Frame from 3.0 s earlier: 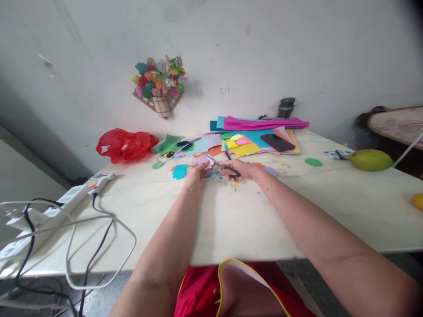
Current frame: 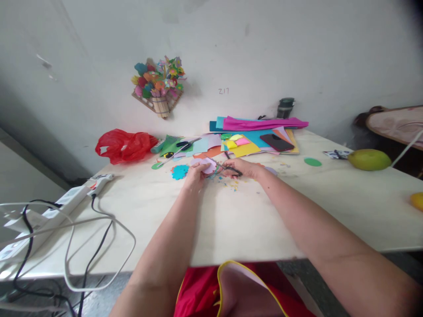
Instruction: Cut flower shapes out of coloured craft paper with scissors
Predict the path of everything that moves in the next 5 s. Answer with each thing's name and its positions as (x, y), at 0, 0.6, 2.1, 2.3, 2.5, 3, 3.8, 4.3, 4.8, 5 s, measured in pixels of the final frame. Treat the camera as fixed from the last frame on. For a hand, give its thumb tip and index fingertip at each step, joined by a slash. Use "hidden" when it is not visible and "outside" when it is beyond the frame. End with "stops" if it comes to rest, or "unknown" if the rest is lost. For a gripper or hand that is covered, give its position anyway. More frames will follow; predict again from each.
black-handled scissors: (224, 166) (223, 165) (219, 167) (219, 167) (219, 167) (218, 166) (228, 154) (226, 155) stops
lilac paper flower: (208, 166) (209, 163) (208, 162) (208, 162) (208, 162) (207, 162) (214, 164) (220, 171) (218, 168) (216, 166)
left hand: (211, 164)/(208, 162) (211, 161)/(208, 161) (210, 160)/(207, 165) (210, 160)/(208, 165) (210, 161)/(207, 165) (210, 161)/(206, 165) (216, 162)/(212, 162) (224, 170)/(220, 170) (220, 165)/(217, 165) (218, 165)/(215, 164)
right hand: (223, 173)/(223, 173) (219, 169)/(221, 172) (209, 166)/(215, 170) (209, 166)/(215, 170) (209, 166)/(214, 170) (206, 168)/(213, 169) (219, 158)/(225, 157) (219, 164)/(223, 158) stops

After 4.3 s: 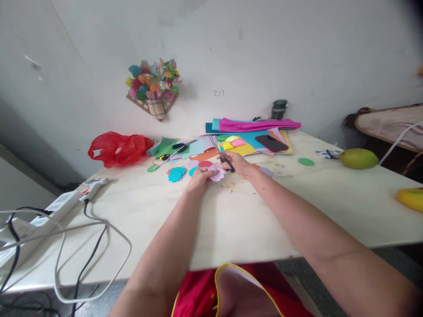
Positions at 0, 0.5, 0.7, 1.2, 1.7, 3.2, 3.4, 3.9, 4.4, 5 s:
black-handled scissors: (223, 157) (223, 156) (221, 157) (224, 155) (225, 163) (222, 167) stops
lilac paper flower: (217, 173) (214, 170) (212, 168) (207, 165) (204, 163) stops
left hand: (221, 172)/(216, 172) (217, 167)/(213, 167) (215, 167)/(212, 166) (210, 163)/(207, 165) (209, 161)/(206, 164) stops
right hand: (216, 165)/(219, 160) (216, 166)/(219, 159) (216, 168)/(217, 160) (216, 162)/(220, 160) (217, 169)/(226, 172) (216, 176)/(223, 176) (218, 175)/(224, 176) stops

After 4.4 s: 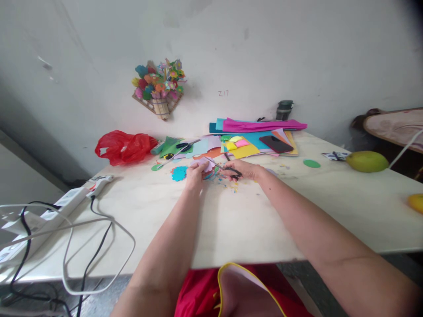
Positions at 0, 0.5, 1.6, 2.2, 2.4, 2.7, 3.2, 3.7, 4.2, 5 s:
right hand: (222, 175)/(226, 176) (223, 175)/(227, 176) (223, 174)/(225, 176) (222, 174)/(226, 175) (221, 174)/(226, 174) (218, 171)/(226, 173) (218, 171)/(221, 174) (217, 171)/(221, 173) (215, 169)/(221, 171) (211, 169)/(219, 170)

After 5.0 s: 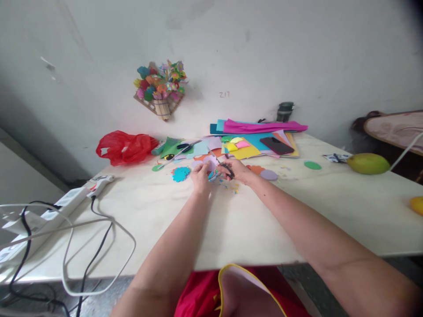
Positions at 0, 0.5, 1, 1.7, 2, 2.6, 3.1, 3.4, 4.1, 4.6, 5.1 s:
black-handled scissors: (222, 166) (231, 155) (228, 159) (227, 158) (226, 157) (226, 158) (224, 165) stops
lilac paper flower: (210, 163) (216, 165) (222, 174) (220, 170) (217, 166) (212, 162) (206, 161) stops
left hand: (210, 160)/(207, 168) (215, 163)/(211, 168) (224, 171)/(217, 175) (222, 169)/(216, 171) (220, 167)/(215, 167) (216, 164)/(211, 165) (210, 161)/(203, 166) stops
right hand: (212, 170)/(220, 171) (222, 159)/(227, 157) (221, 169)/(222, 162) (221, 165)/(222, 158) (220, 165)/(222, 158) (216, 166)/(221, 161) (216, 170)/(222, 175) stops

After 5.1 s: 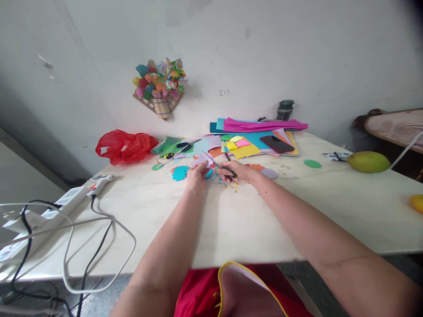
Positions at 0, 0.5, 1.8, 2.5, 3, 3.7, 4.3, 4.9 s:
black-handled scissors: (220, 166) (220, 165) (220, 165) (223, 165) (223, 166) (224, 166) (224, 164) (230, 155)
lilac paper flower: (205, 159) (205, 159) (206, 160) (210, 163) (212, 163) (212, 163) (212, 164) (219, 171)
left hand: (209, 160)/(203, 163) (208, 160)/(203, 163) (208, 160)/(203, 162) (211, 163)/(208, 161) (212, 163)/(208, 162) (213, 163)/(209, 163) (212, 163)/(207, 165) (220, 170)/(215, 172)
right hand: (214, 170)/(221, 174) (213, 168)/(221, 173) (215, 169)/(222, 173) (214, 173)/(221, 173) (213, 172)/(220, 172) (212, 173)/(220, 171) (213, 170)/(220, 169) (220, 162)/(225, 157)

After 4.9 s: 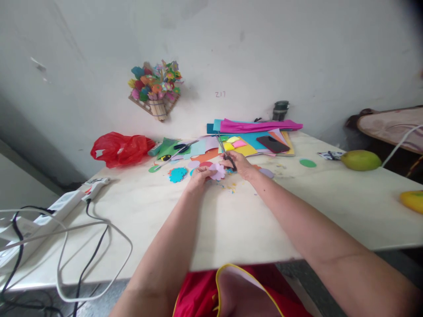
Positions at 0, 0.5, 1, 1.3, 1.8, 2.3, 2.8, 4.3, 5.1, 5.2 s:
black-handled scissors: (227, 156) (224, 158) (222, 159) (221, 160) (220, 166) stops
lilac paper flower: (217, 172) (219, 174) (213, 167) (208, 163) (203, 161) stops
left hand: (217, 171)/(212, 173) (219, 175)/(215, 176) (215, 169)/(211, 167) (210, 165)/(206, 165) (205, 163)/(201, 165) stops
right hand: (218, 163)/(222, 157) (220, 167)/(220, 159) (217, 168)/(218, 161) (213, 167)/(219, 167) (211, 172)/(220, 175) stops

